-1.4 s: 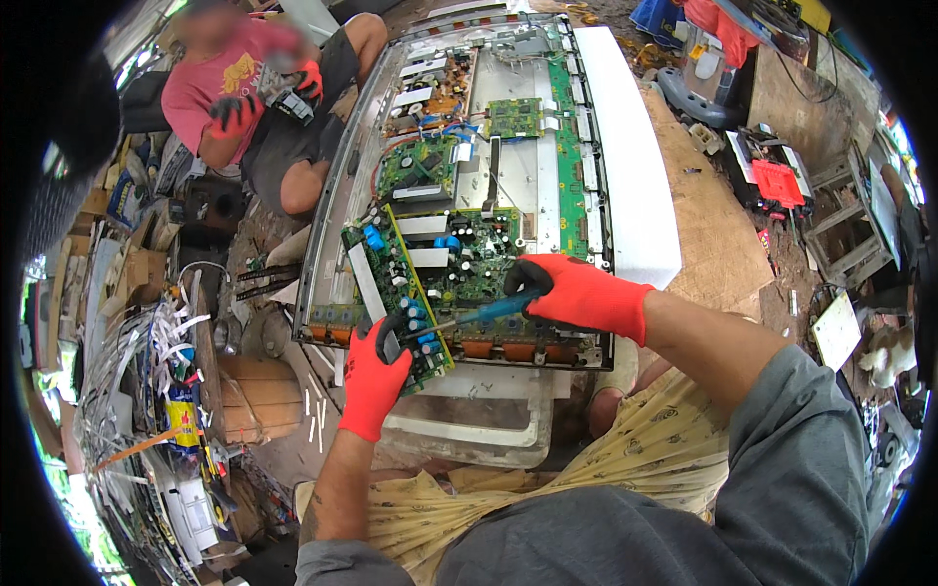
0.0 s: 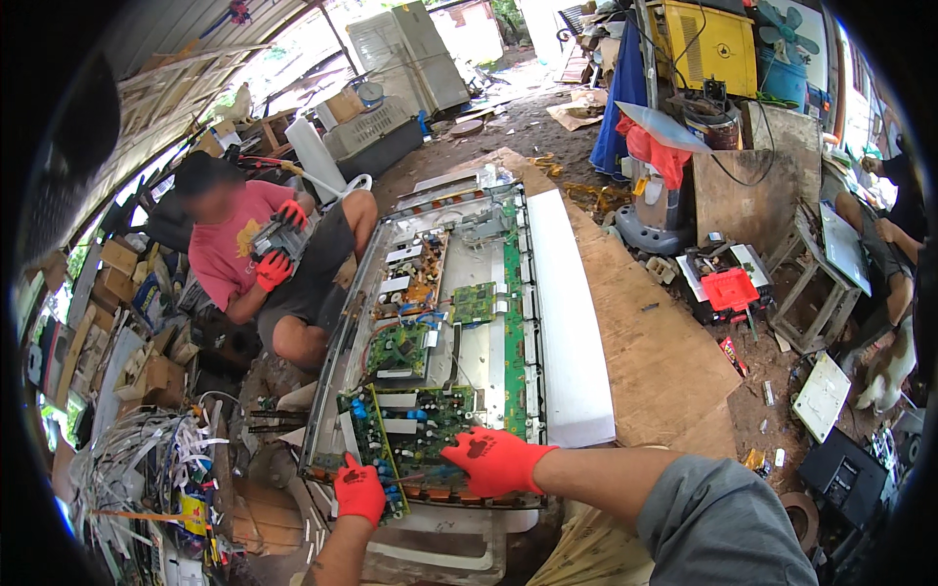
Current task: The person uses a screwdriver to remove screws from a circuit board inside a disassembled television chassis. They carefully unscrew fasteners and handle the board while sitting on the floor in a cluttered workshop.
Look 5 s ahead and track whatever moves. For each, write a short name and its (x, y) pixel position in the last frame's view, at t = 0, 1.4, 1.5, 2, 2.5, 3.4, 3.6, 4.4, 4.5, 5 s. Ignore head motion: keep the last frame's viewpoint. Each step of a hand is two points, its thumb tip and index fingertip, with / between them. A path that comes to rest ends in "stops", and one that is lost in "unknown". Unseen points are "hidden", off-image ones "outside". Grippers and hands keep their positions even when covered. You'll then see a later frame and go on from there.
teal-handled screwdriver: (437, 470) (445, 463) (444, 478) (442, 473) (443, 474) (456, 445) (457, 448) (464, 449) stops
left hand: (373, 486)/(367, 472) (370, 471)/(354, 449) (369, 474)/(355, 450) (372, 485)/(365, 470) (370, 482)/(359, 460) (368, 481)/(365, 457) (370, 486)/(365, 471) (367, 486)/(364, 471) (369, 487)/(365, 471) (368, 479)/(364, 456)
right hand: (475, 482)/(451, 457) (485, 478)/(464, 457) (486, 478)/(465, 459) (484, 471)/(468, 456) (485, 472)/(467, 456) (496, 440)/(483, 431) stops

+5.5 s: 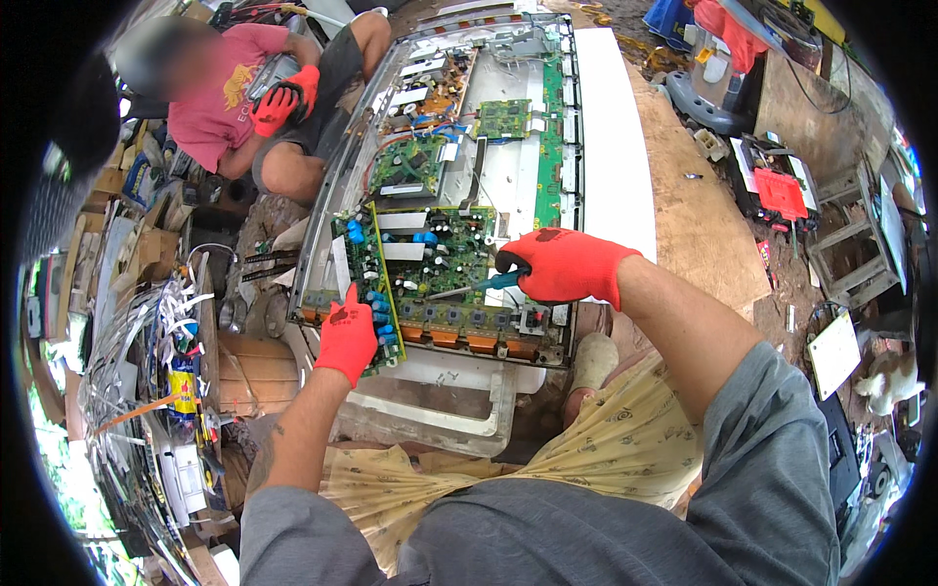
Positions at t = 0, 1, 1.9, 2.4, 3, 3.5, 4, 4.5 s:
left hand: (362, 316)/(360, 291) (364, 321)/(362, 289) (383, 325)/(374, 308) (377, 330)/(367, 311) (375, 332)/(364, 313) (384, 328)/(378, 316) (370, 333)/(364, 318) (376, 333)/(367, 319)
right hand: (527, 278)/(514, 271) (526, 286)/(505, 268) (526, 288)/(503, 270) (526, 288)/(505, 272) (524, 289)/(504, 274) (525, 287)/(504, 270) (525, 288)/(506, 272) (529, 297)/(509, 277)

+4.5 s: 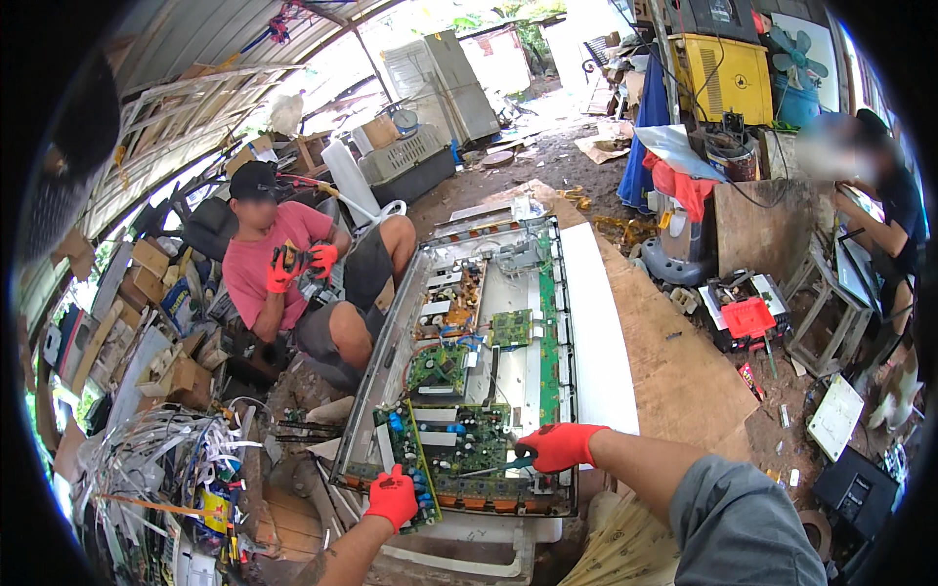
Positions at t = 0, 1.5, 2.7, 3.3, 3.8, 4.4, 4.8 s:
teal-handled screwdriver: (507, 466) (509, 429) (491, 422) (499, 425) (503, 426) (508, 430) (508, 433)
long green circuit board with blue capacitors and silver heatsink: (405, 461) (404, 461) (394, 426) (391, 456) (398, 458) stops
left hand: (411, 501)/(403, 490) (415, 504)/(400, 485) (388, 490)/(379, 479) (388, 488)/(381, 481) (397, 499)/(390, 483) stops
right hand: (539, 467)/(523, 455) (527, 443)/(524, 425) (508, 450)/(503, 426) (510, 452)/(511, 430) stops

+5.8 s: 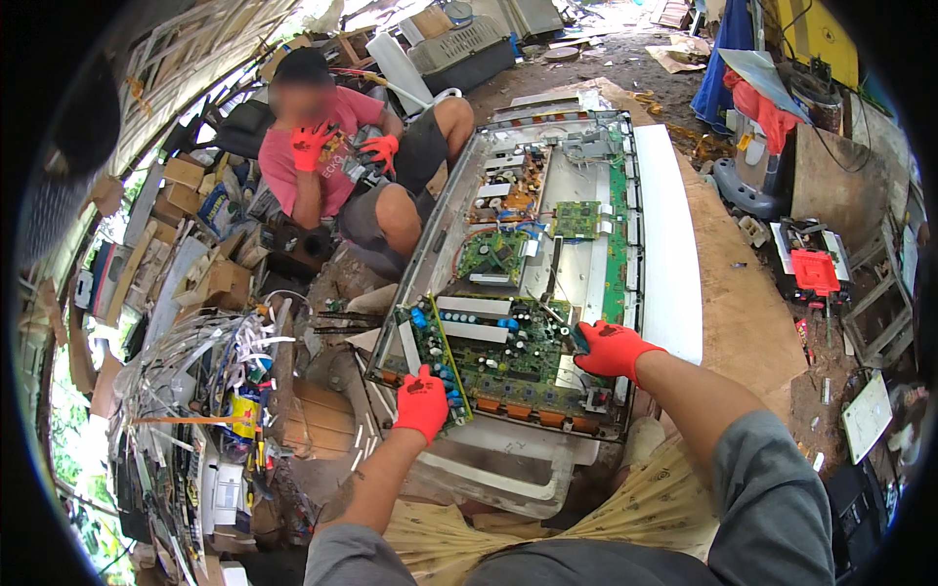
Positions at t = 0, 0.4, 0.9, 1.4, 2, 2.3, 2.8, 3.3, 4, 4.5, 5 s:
teal-handled screwdriver: (573, 333) (576, 335) (564, 318) (493, 394) (494, 415) (508, 422) (505, 424) (503, 418) (494, 417) stops
long green circuit board with blue capacitors and silver heatsink: (432, 357) (433, 360) (433, 362) (435, 364) (460, 357) (467, 367) (466, 366) (465, 366) stops
left hand: (434, 397)/(430, 391) (434, 391)/(431, 381) (435, 410)/(413, 378) (436, 413)/(422, 379) (445, 423)/(438, 401) (454, 421)/(449, 399) (452, 421)/(446, 399) (450, 420)/(445, 395) (452, 416)/(450, 400) (450, 409)/(451, 397) (448, 411)/(448, 392)
right hand: (577, 361)/(587, 335) (580, 360)/(586, 335) (577, 339)/(574, 323) (517, 407)/(511, 393) (529, 434)/(523, 411) (535, 445)/(540, 432) (531, 444)/(536, 433) (523, 431)/(533, 427) (514, 437)/(518, 431) (513, 434)/(505, 412) (516, 429)/(509, 416)

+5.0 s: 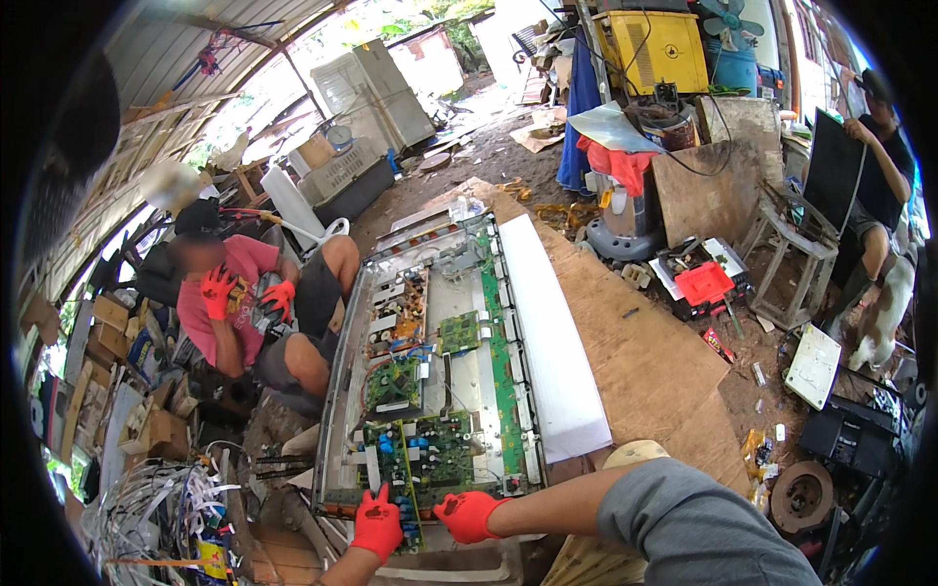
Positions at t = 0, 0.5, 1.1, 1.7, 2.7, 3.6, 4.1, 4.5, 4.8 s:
teal-handled screwdriver: (431, 522) (427, 522) hidden hidden (447, 516) (450, 498) (448, 531) (440, 510) (444, 517)
long green circuit board with blue capacitors and silver heatsink: (390, 482) (385, 483) (389, 455) (384, 460) (391, 484) stops
left hand: (393, 528)/(388, 511) (388, 519)/(384, 506) (374, 514)/(373, 512) (379, 514)/(376, 514) (392, 528)/(382, 513) (400, 550)/(366, 526) (407, 549)/(380, 528) (403, 548)/(381, 516) (401, 551)/(386, 523)
right hand: (456, 528)/(447, 519) (458, 528)/(449, 517) (434, 517)/(419, 514) (460, 530)/(452, 515) (471, 521)/(468, 509) (471, 517)/(452, 503) (472, 541)/(463, 526) (466, 521)/(469, 512) (469, 525)/(474, 515)

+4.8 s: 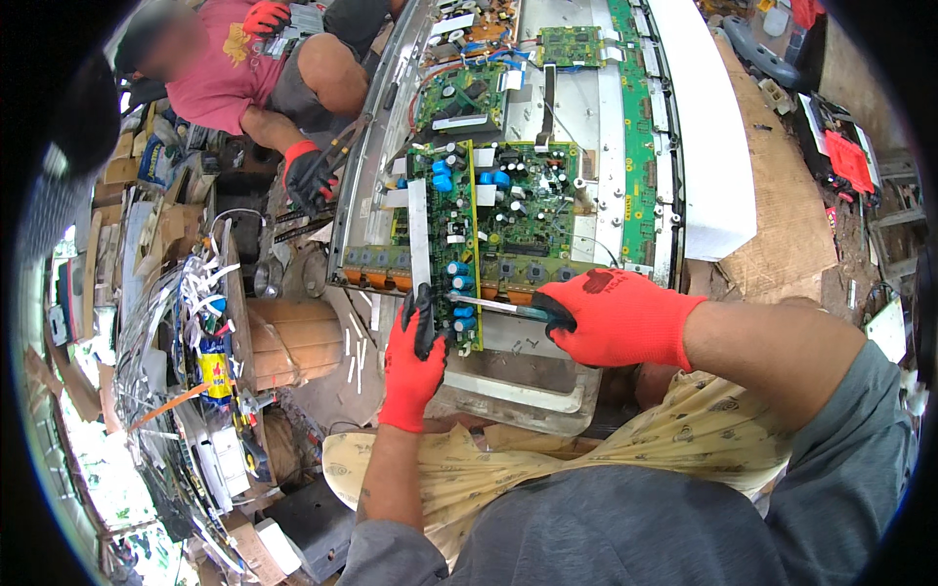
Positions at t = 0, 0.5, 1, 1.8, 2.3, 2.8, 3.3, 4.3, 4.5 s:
teal-handled screwdriver: (519, 311) (517, 312) (528, 371) (512, 357) (511, 354) (516, 352) (512, 348) (508, 353) (505, 350)
right hand: (558, 334)/(563, 315) (555, 337)/(560, 318) (574, 406)/(558, 360) (544, 386)/(536, 351) (547, 381)/(537, 356) (542, 358)/(529, 366) (540, 373)/(540, 350) (540, 367)/(518, 354) (539, 382)/(518, 356)

